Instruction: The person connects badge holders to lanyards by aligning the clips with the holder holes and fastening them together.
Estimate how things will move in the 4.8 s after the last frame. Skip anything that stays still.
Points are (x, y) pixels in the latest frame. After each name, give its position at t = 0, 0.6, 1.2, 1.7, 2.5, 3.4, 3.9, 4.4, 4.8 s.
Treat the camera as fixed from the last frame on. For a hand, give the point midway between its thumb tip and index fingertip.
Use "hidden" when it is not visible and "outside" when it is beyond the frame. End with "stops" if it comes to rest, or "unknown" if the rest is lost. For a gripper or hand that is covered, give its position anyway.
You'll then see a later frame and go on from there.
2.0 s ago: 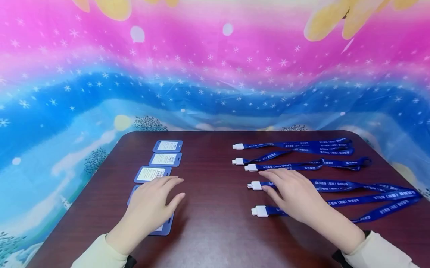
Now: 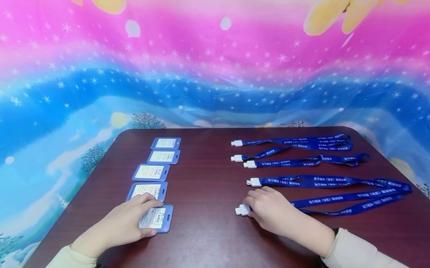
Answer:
blue lanyard with white clip: (329, 204) (295, 207) (270, 205) (263, 205) (261, 205) (259, 205) stops
left hand: (162, 221) (163, 220) (161, 219) (158, 219) (159, 221) (160, 220) (160, 220) (164, 213) (162, 211)
right hand: (248, 211) (218, 213) (194, 206) (186, 212) (179, 210) (177, 210) (184, 213) (207, 206) (235, 193)

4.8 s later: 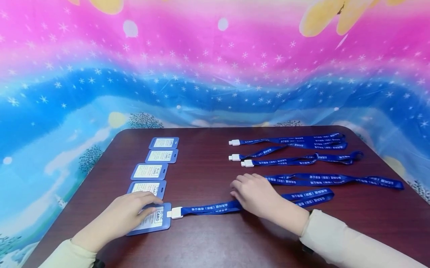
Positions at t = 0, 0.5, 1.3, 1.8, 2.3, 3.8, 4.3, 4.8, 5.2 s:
blue lanyard with white clip: (326, 179) (326, 179) (326, 180) (326, 180) (327, 180) (282, 181) (261, 182) (251, 183) (250, 183)
left hand: (161, 210) (160, 208) (155, 197) (153, 192) (153, 192) (160, 194) stops
right hand: (233, 192) (256, 182) (255, 182) (255, 183) (255, 183) (213, 184) (191, 183) (182, 187) (179, 188)

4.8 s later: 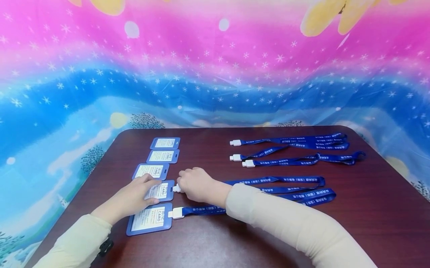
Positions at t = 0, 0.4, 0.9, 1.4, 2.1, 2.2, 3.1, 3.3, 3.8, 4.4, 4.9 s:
left hand: (162, 194) (162, 195) (162, 194) (162, 194) (162, 192) (163, 190) (163, 189) (163, 188) (163, 187) (158, 178) (161, 172)
right hand: (183, 187) (180, 188) (181, 189) (180, 189) (193, 182) (199, 179) (241, 166) (245, 164) (249, 163) stops

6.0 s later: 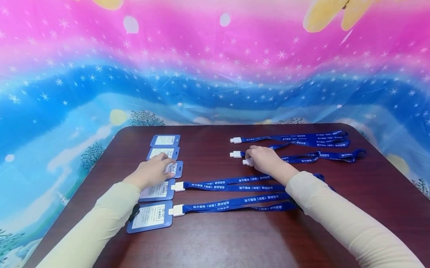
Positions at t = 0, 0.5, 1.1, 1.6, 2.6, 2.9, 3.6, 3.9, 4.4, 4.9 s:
blue lanyard with white clip: (306, 159) (306, 158) (295, 160) (277, 164) (248, 166) stops
right hand: (251, 162) (252, 162) (239, 163) (219, 166) (191, 168) (189, 169) (187, 167) stops

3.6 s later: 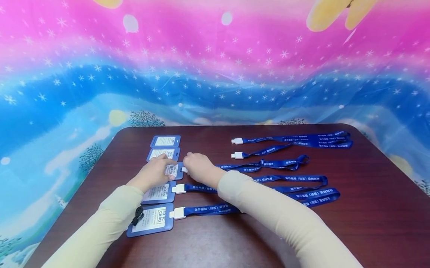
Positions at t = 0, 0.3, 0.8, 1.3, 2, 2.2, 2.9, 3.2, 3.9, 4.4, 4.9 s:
left hand: (177, 171) (177, 171) (177, 171) (176, 171) (177, 171) (177, 169) (173, 168) (174, 169) (173, 166) (172, 157) (172, 153)
right hand: (188, 169) (188, 168) (187, 169) (186, 169) (192, 169) (198, 165) (227, 158) (236, 155) (241, 158) stops

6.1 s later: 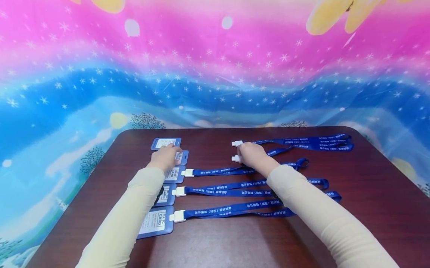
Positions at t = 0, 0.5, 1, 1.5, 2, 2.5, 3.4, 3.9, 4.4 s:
blue lanyard with white clip: (294, 147) (293, 147) (287, 150) (271, 155) (259, 153) (255, 152) stops
right hand: (241, 160) (241, 160) (232, 159) (214, 156) (202, 153) (196, 155) (194, 157) stops

